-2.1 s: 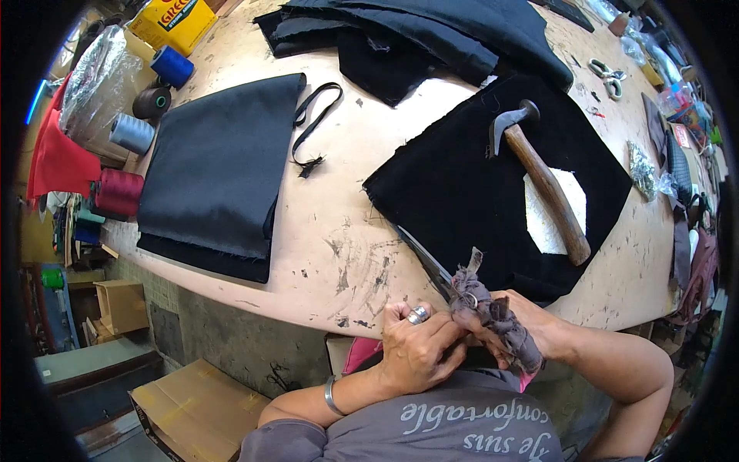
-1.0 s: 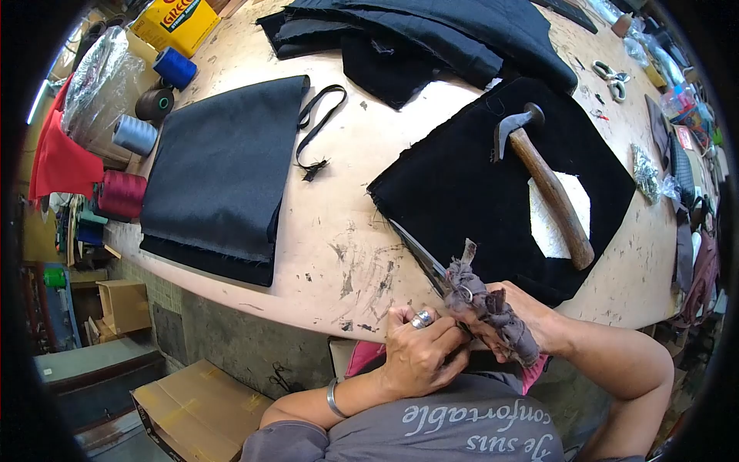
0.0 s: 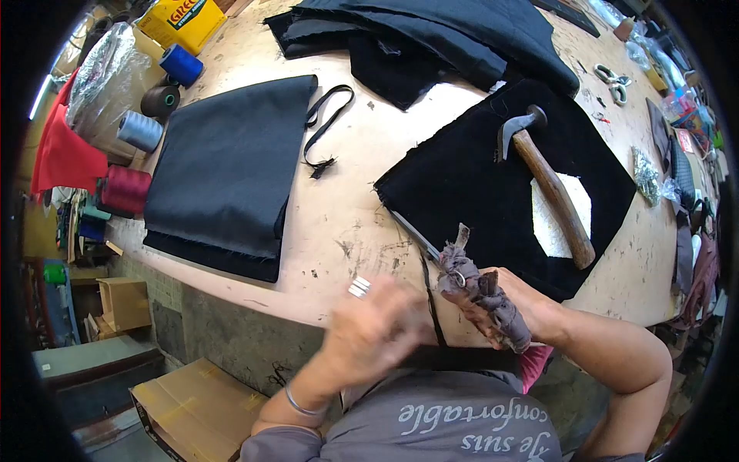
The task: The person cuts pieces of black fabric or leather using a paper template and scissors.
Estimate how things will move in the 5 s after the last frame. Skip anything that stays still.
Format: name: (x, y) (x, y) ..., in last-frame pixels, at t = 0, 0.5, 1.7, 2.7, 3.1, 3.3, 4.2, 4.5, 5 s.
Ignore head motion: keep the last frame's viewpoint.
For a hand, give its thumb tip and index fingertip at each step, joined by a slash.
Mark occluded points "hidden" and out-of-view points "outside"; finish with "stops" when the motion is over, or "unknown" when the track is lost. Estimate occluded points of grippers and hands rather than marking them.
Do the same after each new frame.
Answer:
left hand: (418, 327)/(418, 304) (371, 206)/(373, 192) (363, 181)/(369, 169) (376, 181)/(379, 170) stops
right hand: (443, 293)/(470, 314) (449, 302)/(478, 321) (448, 303)/(472, 325) (459, 283)/(466, 308) (466, 287)/(457, 308) (465, 289)/(456, 307) (464, 323)/(441, 299) (445, 307)/(456, 322) (463, 284)/(464, 313)

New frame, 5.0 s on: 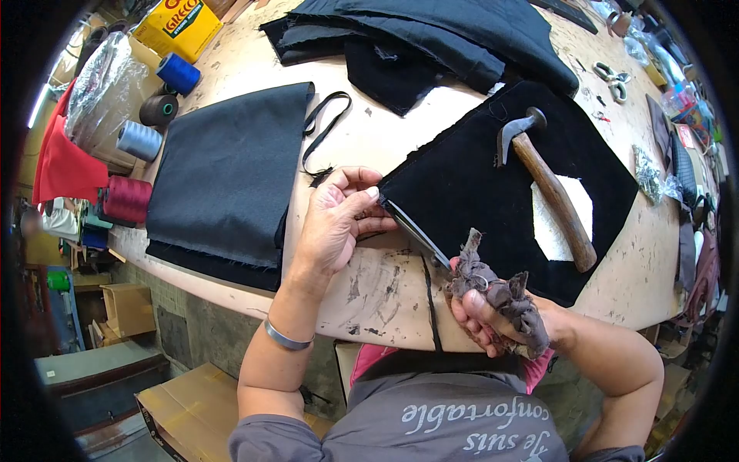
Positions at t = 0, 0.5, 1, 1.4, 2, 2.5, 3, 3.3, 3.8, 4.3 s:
large scissors with cloth-wrapped handles: (464, 278) (459, 275) (455, 273) (453, 273) (443, 260) (444, 322) (663, 251) (638, 256) (637, 263) (639, 267)
black fabric with white octagonal paper template: (507, 194) (506, 194) (506, 194) (506, 195) (506, 195) (509, 201) (526, 221) (529, 226) (524, 234) (534, 230)
left hand: (375, 188)/(377, 176) (375, 189)/(377, 176) (369, 188)/(375, 177) (354, 173)/(374, 172) (347, 167)/(374, 170) (337, 161)/(371, 167) (379, 193)/(386, 177) (403, 191)/(402, 165) (411, 219)/(415, 189) (422, 229)/(438, 183)
right hand: (461, 294)/(464, 320) (450, 296)/(464, 316) (453, 321)/(447, 314) (446, 299)/(445, 312) (434, 283)/(434, 304) (446, 359)/(447, 355) (650, 256)/(639, 260) (642, 261)/(644, 257) (642, 273)/(650, 265) (561, 223)/(573, 194)

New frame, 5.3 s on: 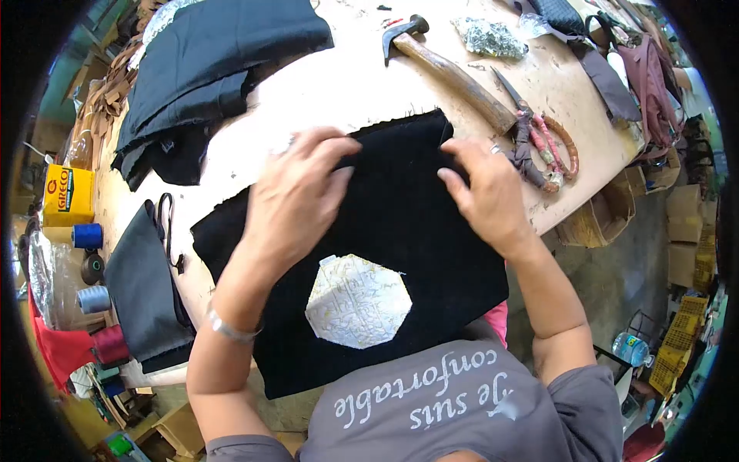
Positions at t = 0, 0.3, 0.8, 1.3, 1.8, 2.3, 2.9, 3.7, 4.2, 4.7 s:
black fabric with white octagonal paper template: (360, 254) (365, 244) (378, 233) (388, 221) (387, 224) (394, 221) (395, 224) (377, 221) (335, 234) (321, 236)
left hand: (341, 174)/(349, 151) (413, 155)/(447, 141) (417, 174)/(439, 143) (418, 182)/(435, 125) (434, 195)/(441, 146) (427, 189)/(434, 141) (418, 166)/(430, 126) (435, 162)/(436, 114) (372, 164)/(353, 119) (264, 218)/(232, 184)
right hand: (447, 171)/(450, 148) (451, 181)/(447, 159) (465, 174)/(462, 144) (467, 175)/(466, 146) (465, 181)/(463, 158) (459, 208)/(449, 185) (482, 205)/(479, 186) (484, 203)/(484, 193) (408, 147)/(408, 100) (401, 146)/(405, 100)

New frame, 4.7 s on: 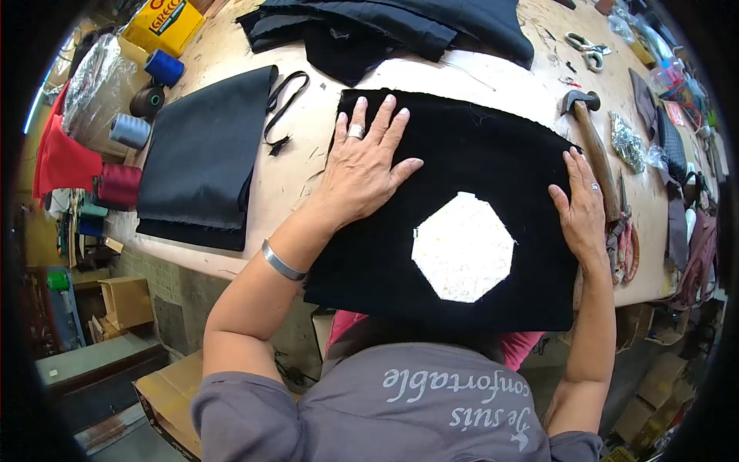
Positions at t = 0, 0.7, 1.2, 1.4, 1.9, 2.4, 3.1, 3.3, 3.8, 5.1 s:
black fabric with white octagonal paper template: (453, 210) (445, 211) (444, 210) (444, 212) (470, 223) (470, 240) (462, 224) (466, 208) (493, 208) (460, 197)
left hand: (416, 162)/(402, 111) (348, 125)/(331, 111) (346, 121)/(335, 109) (341, 122)/(331, 99) (433, 182)/(436, 155) (436, 131)/(438, 145) (443, 118)/(453, 113) (474, 183)/(482, 158) (479, 241)/(479, 238) (362, 89)/(346, 77)

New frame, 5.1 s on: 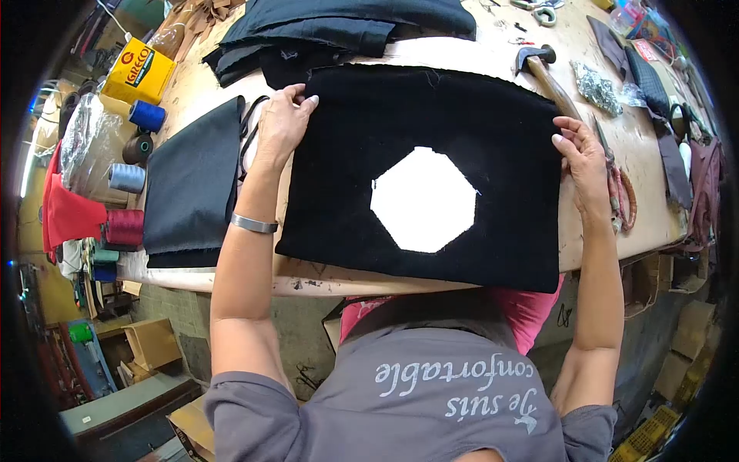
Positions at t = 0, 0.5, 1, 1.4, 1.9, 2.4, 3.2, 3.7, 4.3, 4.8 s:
black fabric with white octagonal paper template: (424, 177) (424, 175) (423, 174) (427, 179) (428, 176) (450, 181) (438, 183) (417, 182) stops
left hand: (315, 99)/(301, 92) (311, 98)/(297, 82) (310, 103)/(292, 79) (310, 97)/(311, 91) (293, 92)/(287, 92) (304, 108)/(302, 87) (286, 114)/(288, 87) (298, 120)/(291, 82) (296, 111)/(297, 95) (300, 115)/(297, 98)
right hand: (557, 135)/(556, 120) (551, 135)/(551, 120) (555, 134)/(557, 116) (571, 144)/(570, 117) (559, 143)/(567, 113) (558, 133)/(559, 115) (563, 135)/(562, 122) stops

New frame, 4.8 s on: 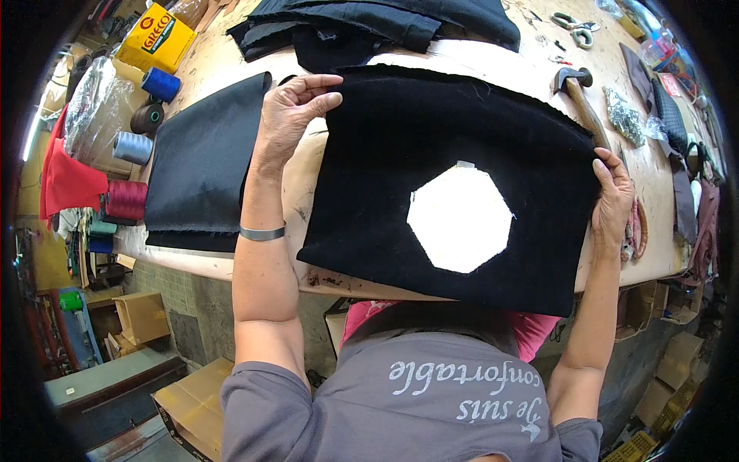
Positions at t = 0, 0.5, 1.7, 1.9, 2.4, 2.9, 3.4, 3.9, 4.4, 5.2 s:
black fabric with white octagonal paper template: (455, 191) (455, 191) (473, 186) (470, 185) (518, 50) (466, 138) (475, 130) (457, 158) (467, 163) (438, 171)
left hand: (339, 101)/(336, 82) (341, 102)/(338, 85) (276, 70)/(274, 59) (273, 75)/(273, 67) outside outside (294, 192)/(304, 189) (379, 223)/(383, 217) (431, 231)/(461, 202) (357, 284)/(344, 239)
right hand: (596, 161)/(597, 149) (596, 162)/(598, 149) (615, 169)/(617, 153) (613, 167)/(615, 159) unknown

